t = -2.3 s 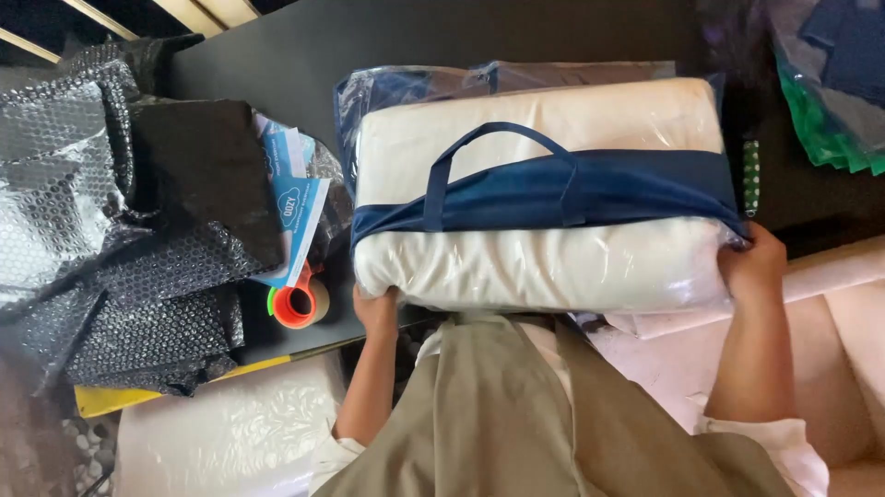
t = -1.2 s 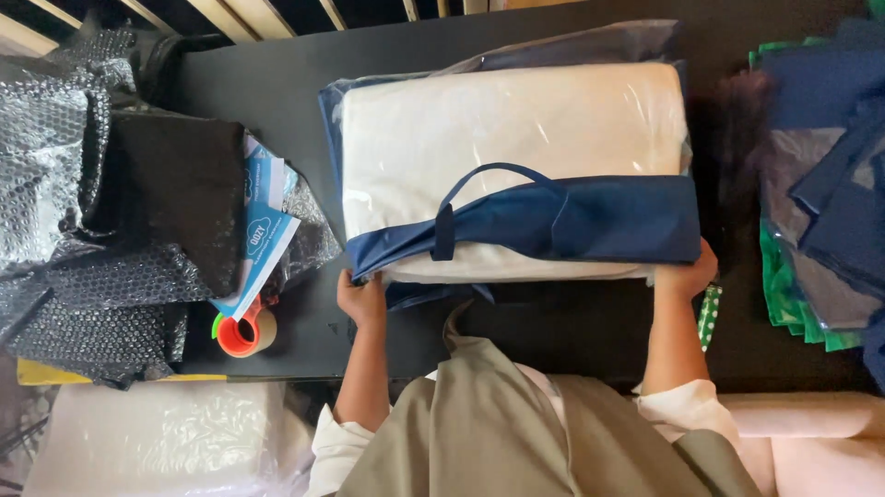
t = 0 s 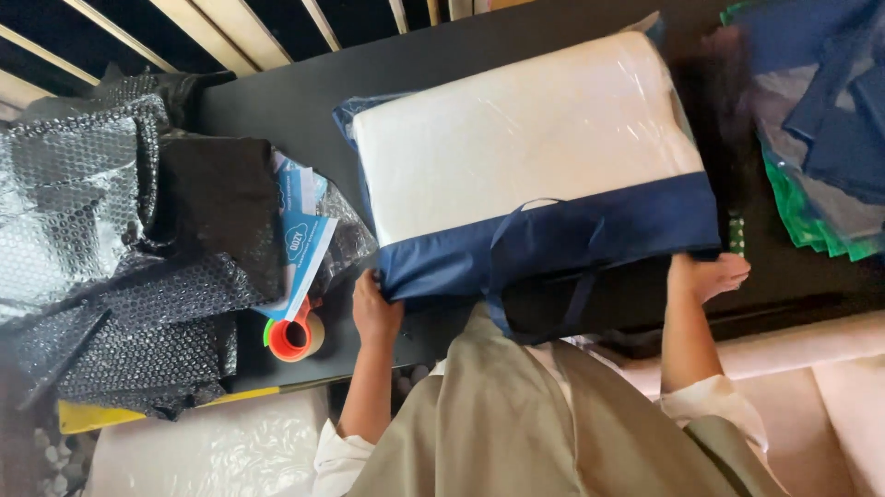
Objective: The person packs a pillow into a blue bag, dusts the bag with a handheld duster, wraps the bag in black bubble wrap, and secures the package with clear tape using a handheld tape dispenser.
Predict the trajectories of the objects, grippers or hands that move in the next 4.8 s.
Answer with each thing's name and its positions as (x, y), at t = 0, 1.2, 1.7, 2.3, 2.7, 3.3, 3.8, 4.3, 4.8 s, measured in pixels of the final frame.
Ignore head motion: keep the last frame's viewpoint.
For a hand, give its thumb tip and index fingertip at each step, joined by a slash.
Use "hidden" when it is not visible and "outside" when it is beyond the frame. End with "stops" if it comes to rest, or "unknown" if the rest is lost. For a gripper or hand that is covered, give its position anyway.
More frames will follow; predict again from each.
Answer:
white pillow: (532, 159) (531, 168) (537, 155) (542, 159) (524, 187) stops
blue bag with clear window and handles: (532, 173) (531, 178) (533, 169) (539, 170) (533, 183) (533, 183) (516, 205) (531, 208) (533, 215)
blue and white product leaflet: (300, 260) (300, 260) (300, 260) (300, 260) (309, 256) (483, 294) (718, 292) (588, 313) (530, 293)
left hand: (396, 300)/(373, 271) (381, 311)/(371, 270) (390, 311)/(380, 285) (395, 338)/(389, 304) (349, 310)/(331, 288) (428, 336)/(441, 337) (512, 303)/(516, 298) (477, 241)/(481, 239) (503, 344)/(509, 334)
right hand: (694, 240)/(721, 258) (652, 238)/(659, 232) (654, 224)/(671, 208) (694, 226)/(704, 232) (672, 271)/(677, 276) (591, 263)/(532, 282) (726, 324)/(723, 303) (606, 336)/(604, 321) (533, 296)/(533, 284)

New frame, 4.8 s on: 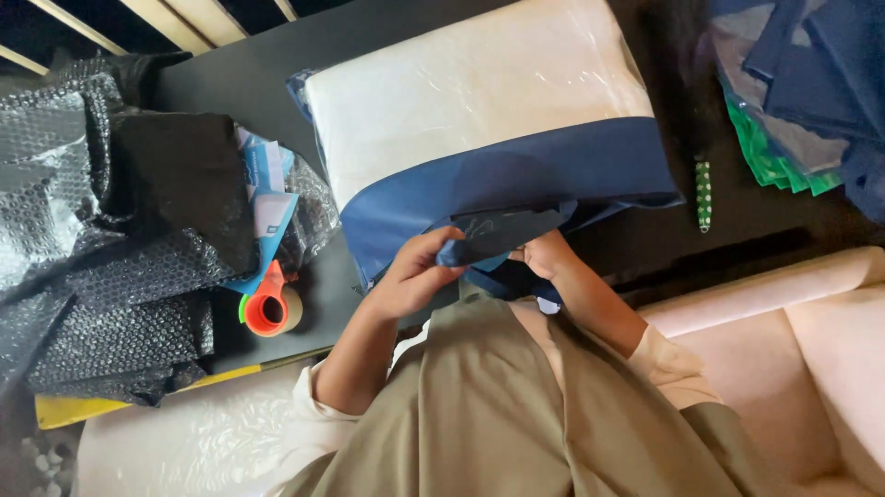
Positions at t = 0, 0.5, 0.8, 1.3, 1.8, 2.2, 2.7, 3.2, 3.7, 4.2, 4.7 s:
blue bag with clear window and handles: (487, 145) (488, 138) (493, 144) (485, 140) (498, 128) (498, 143) (488, 149) (490, 150) (492, 146) (486, 148) (479, 162)
blue and white product leaflet: (501, 242) (506, 245) (494, 148) (475, 109) (465, 116) stops
left hand: (461, 269)/(466, 258) (475, 285)/(477, 284) (474, 300)/(472, 301) (464, 305)/(466, 309) (341, 273)/(335, 273) (353, 281)/(350, 280) (354, 286)/(349, 289) (367, 281)/(362, 286) (371, 284)/(362, 289) (326, 279)/(323, 283) (307, 292)/(306, 296)
right hand: (503, 242)/(502, 231) (517, 239)/(522, 232) (534, 189)/(545, 175) (470, 157)/(458, 134) (415, 288)/(416, 285) (354, 292)/(365, 290) (352, 289)/(363, 285) (377, 285)/(380, 284) (378, 295)/(380, 293) (495, 247)/(493, 245) (671, 219)/(692, 203)

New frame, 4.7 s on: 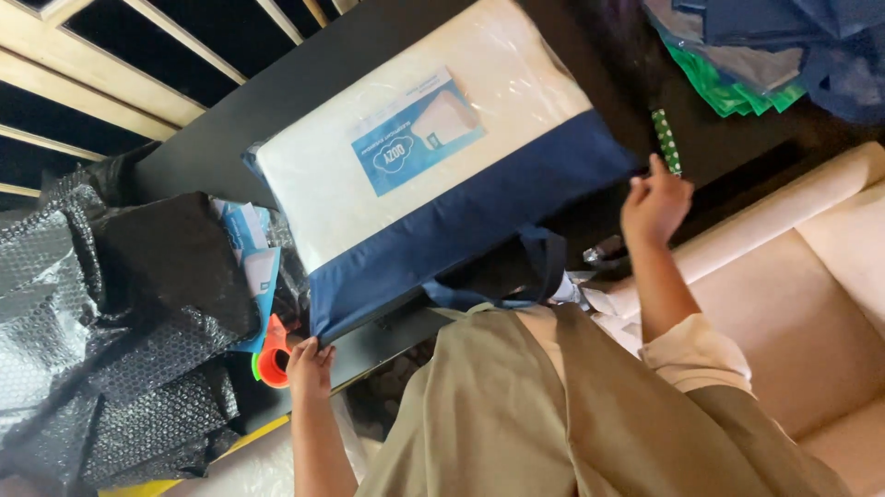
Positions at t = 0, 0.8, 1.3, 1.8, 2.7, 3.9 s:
feather duster with green handle: (636, 58) (559, 10) (357, 159) (344, 219) (388, 237) (435, 179)
left hand: (313, 338)/(314, 342) (356, 291)/(307, 294) (387, 299)/(315, 294) (384, 300)/(317, 290) (361, 285)/(300, 285) (384, 248)/(340, 229)
right hand: (637, 179)/(651, 159) (623, 88)/(629, 71) (454, 150)/(444, 141) (444, 177)/(438, 169) (517, 179)/(505, 179) (561, 144)/(548, 140)

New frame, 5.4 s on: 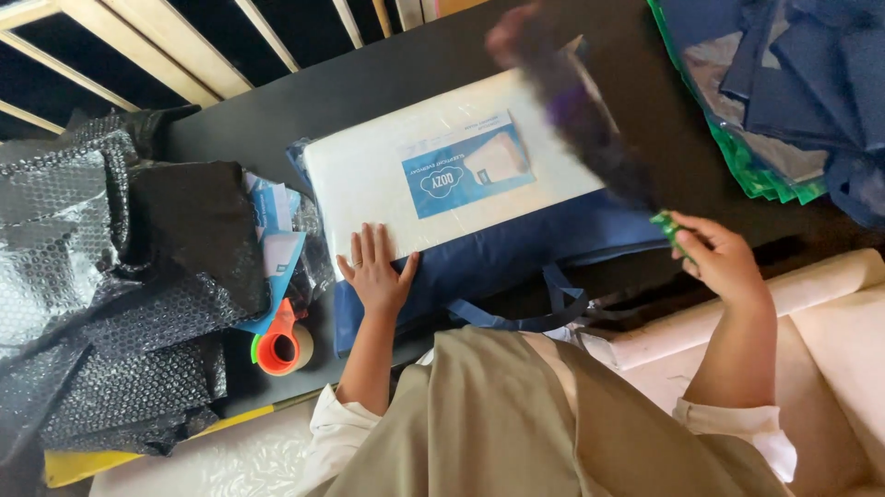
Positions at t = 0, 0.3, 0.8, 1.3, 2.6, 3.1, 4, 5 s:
white pillow: (467, 186) (467, 186) (478, 184) (513, 217) hidden hidden hidden hidden
blue bag with clear window and handles: (473, 200) (473, 200) (482, 195) (532, 241) (489, 199) stops
blue and white product leaflet: (466, 166) (466, 166) (466, 166) (489, 183) hidden hidden hidden hidden
feather duster with green handle: (595, 135) (583, 165) (687, 125) (687, 125) (640, 96) (362, 201) (371, 297) (568, 220)
left hand: (415, 254)/(378, 225) (414, 254)/(378, 225) (368, 291)/(319, 285) (323, 349)/(315, 315) (373, 293)/(341, 288) (370, 297)/(344, 289) (375, 294)/(348, 287) (415, 274)/(380, 245)
right hand: (679, 236)/(671, 216) (682, 233)/(673, 220) (656, 206)/(667, 197) (755, 172)/(768, 202) (658, 174)/(660, 164) (530, 180)/(517, 167) (512, 232)/(499, 220) (617, 225)/(601, 217)

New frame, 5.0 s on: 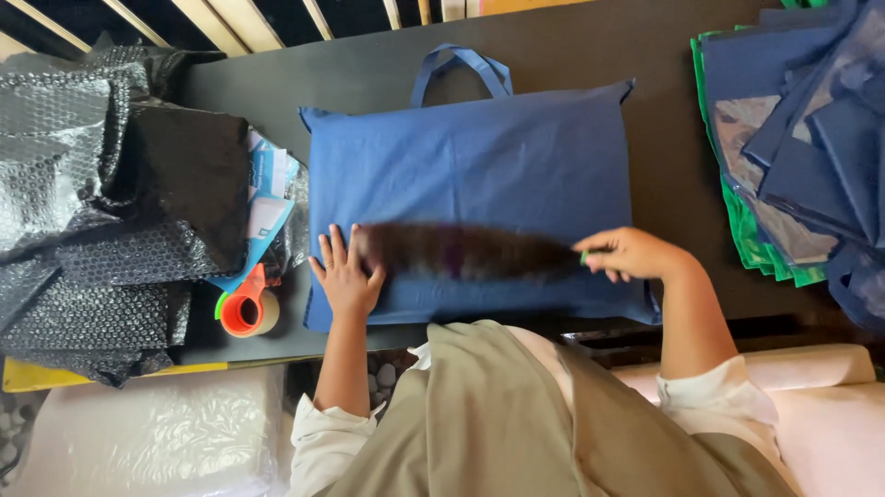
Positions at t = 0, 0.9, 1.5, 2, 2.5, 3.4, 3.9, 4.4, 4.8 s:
blue bag with clear window and handles: (473, 207) (473, 207) (473, 207) (473, 207) (472, 212) (519, 190) (314, 224) stops
feather duster with green handle: (481, 253) (535, 248) (559, 251) (562, 213) (712, 172) hidden hidden hidden hidden
black bubble wrap sheet: (62, 155) (62, 155) (62, 155) (62, 155) (62, 155) (62, 155) (24, 164) (368, 159) (416, 193)
left hand: (384, 265)/(355, 229) (386, 258)/(356, 228) (385, 257)/(355, 227) (384, 257)/(355, 226) (326, 260)/(305, 265) (325, 244)/(321, 236) (32, 203)/(29, 211) (157, 278)/(143, 260) (60, 263)/(35, 232)
right hand: (589, 262)/(578, 250) (650, 286)/(631, 271) (674, 293)/(657, 281) (669, 280)/(660, 263) (728, 256)/(732, 243) (620, 224)/(642, 203) (445, 255)/(455, 220) (348, 236)/(361, 192) (504, 171)/(515, 168)

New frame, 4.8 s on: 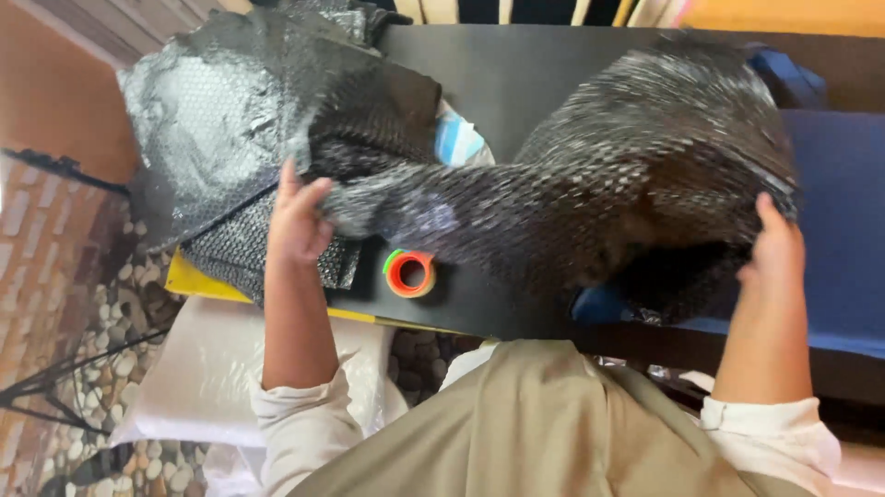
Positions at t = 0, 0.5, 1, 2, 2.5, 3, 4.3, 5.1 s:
blue bag with clear window and handles: (823, 228) (823, 228) (823, 228) outside outside outside outside hidden
black bubble wrap sheet: (581, 193) (472, 160) (407, 186) (495, 190) (551, 216) (488, 226) (557, 254) hidden
left hand: (327, 183)/(300, 149) (176, 101)/(153, 52) (208, 174)/(178, 170) (785, 286)/(773, 261) (864, 227)/(843, 206) (461, 274)/(406, 260) (363, 144)/(356, 139) unknown
right hand: (762, 193)/(761, 192) (827, 197)/(818, 219) (673, 245)/(696, 237) outside outside (778, 186)/(752, 180) (717, 177)/(723, 171) unknown

